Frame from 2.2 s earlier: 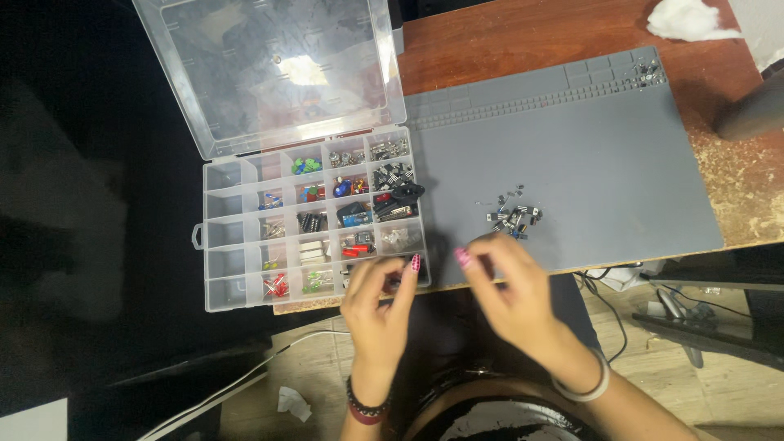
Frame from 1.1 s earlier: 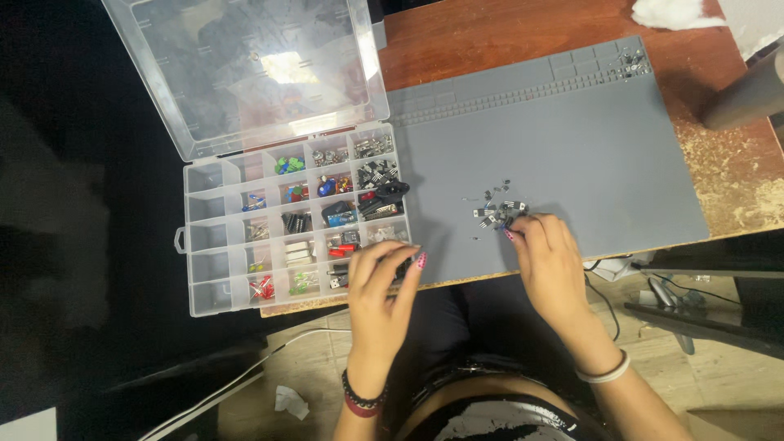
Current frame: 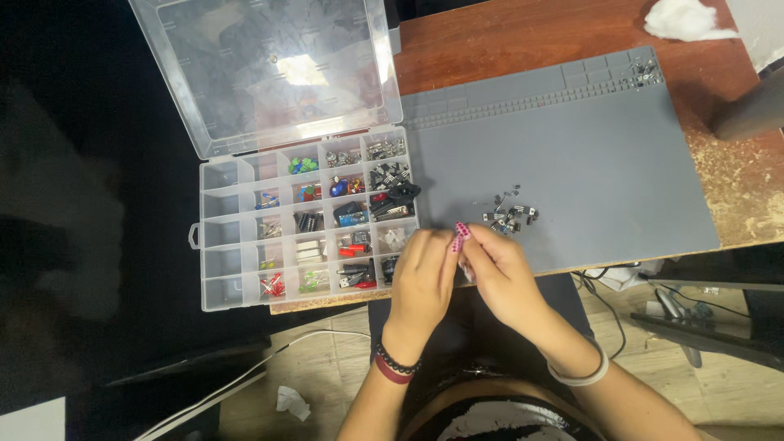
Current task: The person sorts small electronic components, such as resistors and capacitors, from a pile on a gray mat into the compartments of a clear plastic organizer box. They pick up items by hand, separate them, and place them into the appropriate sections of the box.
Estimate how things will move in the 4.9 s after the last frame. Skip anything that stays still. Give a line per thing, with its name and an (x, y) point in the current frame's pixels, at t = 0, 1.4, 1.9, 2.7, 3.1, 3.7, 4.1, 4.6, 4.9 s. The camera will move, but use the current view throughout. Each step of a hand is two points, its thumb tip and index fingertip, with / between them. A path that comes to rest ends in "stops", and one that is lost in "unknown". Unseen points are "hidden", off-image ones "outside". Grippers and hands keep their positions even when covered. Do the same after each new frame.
small black capacitor: hidden (520, 217) (482, 210) (400, 268) hidden hidden hidden hidden hidden
small black capacitor: hidden (490, 249) (490, 249) (490, 249) (490, 249) (490, 249) (484, 252) (494, 215) (438, 233)
left hand: (454, 242)/(459, 239) (416, 248)/(417, 239) (470, 239)/(477, 216) (394, 277)/(400, 269) (399, 282)/(396, 269) (416, 260)/(418, 248) (413, 259)/(413, 249) (409, 254)/(412, 240) (440, 263)/(437, 241)
right hand: (465, 236)/(457, 265) (523, 220)/(527, 220) (489, 210)/(474, 238) (546, 233)/(547, 219) (537, 229)/(538, 223) (533, 229)/(536, 222) (491, 261)/(494, 249) (497, 213)/(493, 227) (442, 243)/(440, 266)

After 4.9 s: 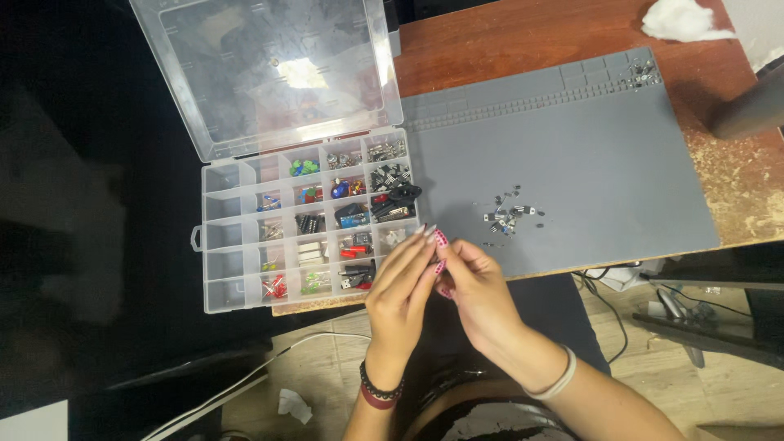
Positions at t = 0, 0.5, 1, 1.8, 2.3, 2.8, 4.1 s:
small black capacitor: (436, 233) (398, 255) hidden hidden hidden hidden hidden
small black electronic component: hidden hidden (488, 246) (482, 231) (441, 241) (407, 250) hidden
left hand: (438, 263)/(435, 241) (393, 258)/(390, 268) (412, 266)/(387, 264) (413, 253)/(413, 242) (436, 250)/(442, 238) (409, 256)/(408, 250) (388, 268)/(387, 257)
right hand: (440, 243)/(438, 267) (455, 260)/(458, 257) (493, 254)/(491, 239) (488, 237)/(484, 238) (448, 244)/(439, 252) (411, 255)/(412, 259) (488, 225)/(493, 216)

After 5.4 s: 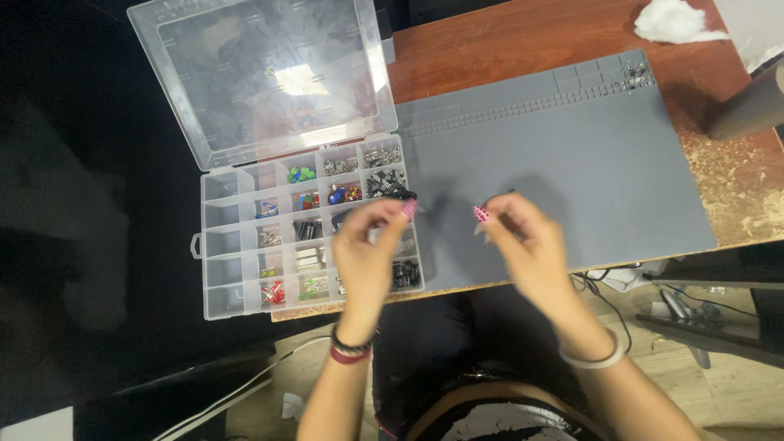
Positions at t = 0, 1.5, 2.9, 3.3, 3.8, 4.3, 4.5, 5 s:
small silver and black switch: (477, 209) (494, 223) (397, 157) hidden hidden hidden hidden hidden
small silver and black switch: hidden hidden hidden hidden (517, 221) (543, 211) (542, 215) (527, 221)
left hand: (414, 212)/(405, 211) (470, 243)/(475, 225) (423, 264)/(436, 284) (456, 256)/(462, 268) (498, 238)/(499, 223) (488, 237)/(493, 229) (499, 238)/(495, 221) (512, 290)/(507, 267)
right hand: (483, 217)/(478, 217) (501, 228)/(493, 197) (402, 165)/(404, 147) (510, 236)/(514, 218) (518, 229)/(517, 221) (551, 209)/(544, 209) (546, 216)/(542, 204) (528, 229)/(526, 209)

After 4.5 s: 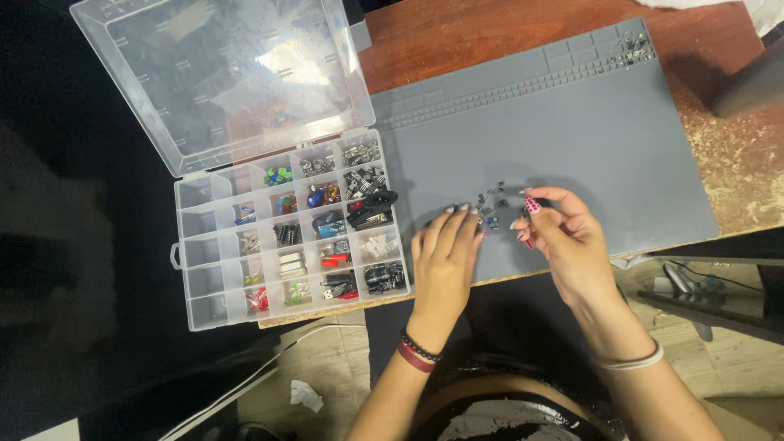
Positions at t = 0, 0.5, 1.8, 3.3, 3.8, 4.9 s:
small silver and black switch: (528, 206) (512, 213) (457, 217) (373, 161) hidden hidden
left hand: (482, 233)/(477, 215) (497, 287)/(490, 264) (431, 208)/(434, 195) (351, 187)/(345, 184) (336, 183)/(328, 179) (449, 224)/(453, 215)
right hand: (532, 207)/(527, 194) (512, 222)/(511, 200) (468, 221)/(460, 196) (379, 167)/(384, 156) (389, 163)/(393, 138) (503, 191)/(507, 183)

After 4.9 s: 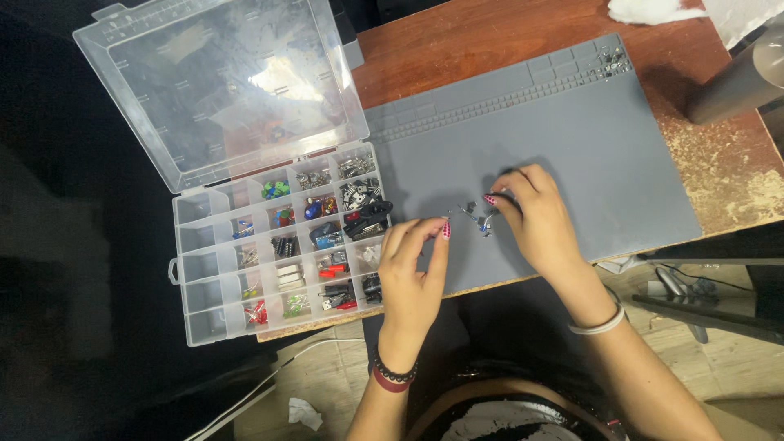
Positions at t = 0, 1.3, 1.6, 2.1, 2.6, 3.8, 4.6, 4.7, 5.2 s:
small black transistor: (489, 195) (459, 231) (419, 243) (304, 256) hidden hidden hidden hidden hidden
small black transistor: hidden (504, 225) (504, 225) (504, 225) (504, 225) (521, 220) (548, 191) (566, 186) (572, 187)
small black transistor: hidden (528, 225) (528, 225) (528, 225) (528, 225) (528, 225) (528, 225) (528, 225) (538, 204)
left hand: (442, 231)/(445, 222) (451, 242)/(451, 232) (401, 250)/(412, 242) (302, 264)/(305, 264) (320, 277)/(323, 270) (458, 254)/(460, 253) (523, 228)/(522, 213) (536, 229)/(534, 212) (534, 223)/(535, 213)
right hand: (493, 199)/(497, 191) (465, 239)/(461, 237) (449, 245)/(440, 232) (341, 266)/(334, 264) (351, 279)/(343, 265) (525, 227)/(529, 222) (555, 192)/(552, 191) (578, 188)/(578, 182) (582, 183)/(566, 178)

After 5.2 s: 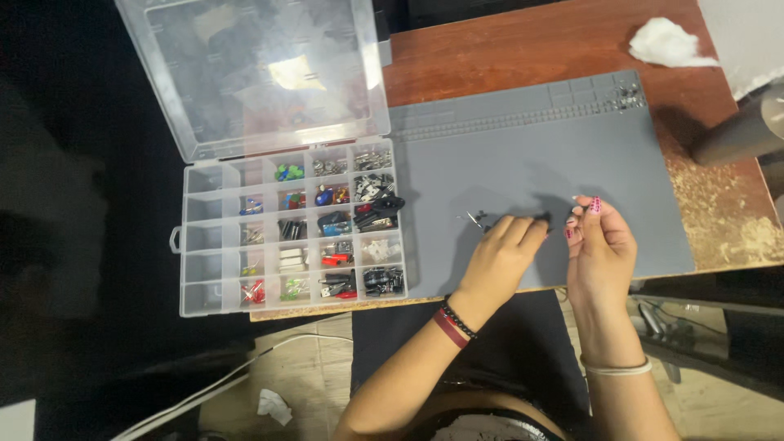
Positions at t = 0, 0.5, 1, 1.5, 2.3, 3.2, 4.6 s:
small black transistor: (584, 206) (587, 212) (525, 224) (328, 252) hidden hidden hidden
small black transistor: (544, 222) (536, 218) (523, 245) (344, 239) hidden hidden hidden
small blue LED: (492, 235) (492, 235) (492, 235) (492, 235) (492, 235) (507, 200) (249, 205)
left hand: (542, 236)/(545, 227) (538, 234)/(539, 226) (515, 251)/(511, 243) (330, 249)/(329, 239) (420, 260)/(421, 246) (463, 229)/(464, 211) (329, 282)/(330, 269)
right hand: (594, 204)/(579, 197) (597, 210)/(582, 205) (534, 225)/(539, 218) (346, 253)/(336, 248) (502, 258)/(505, 230) (511, 202)/(510, 197) (256, 205)/(242, 198)

